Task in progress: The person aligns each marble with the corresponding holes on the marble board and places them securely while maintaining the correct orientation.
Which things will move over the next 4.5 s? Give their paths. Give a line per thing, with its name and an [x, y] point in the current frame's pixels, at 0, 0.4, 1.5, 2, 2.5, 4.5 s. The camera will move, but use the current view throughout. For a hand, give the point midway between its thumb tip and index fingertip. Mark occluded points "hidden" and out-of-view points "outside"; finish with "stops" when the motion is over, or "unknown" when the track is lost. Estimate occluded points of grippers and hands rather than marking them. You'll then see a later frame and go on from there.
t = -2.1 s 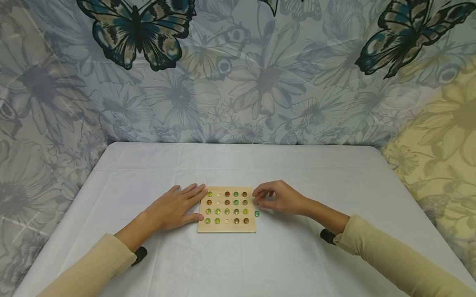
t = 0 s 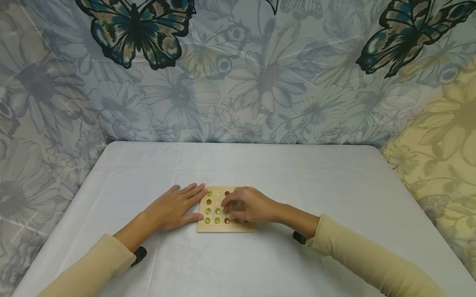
yellow-green glass marble: hidden hidden [257, 199] [255, 195] [245, 192] hidden
right hand: [232, 213] [245, 198] [261, 199] [259, 195] [250, 192] [216, 204]

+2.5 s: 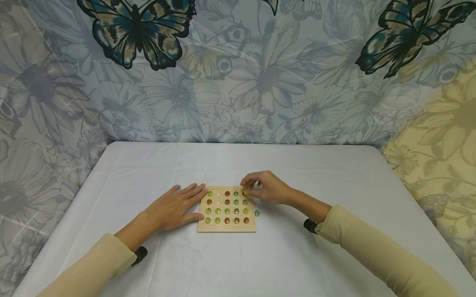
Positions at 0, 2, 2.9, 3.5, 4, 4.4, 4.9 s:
yellow-green glass marble: [245, 192] hidden [218, 202] stops
right hand: [250, 192] [216, 203] [225, 195] [254, 199] [261, 209] stops

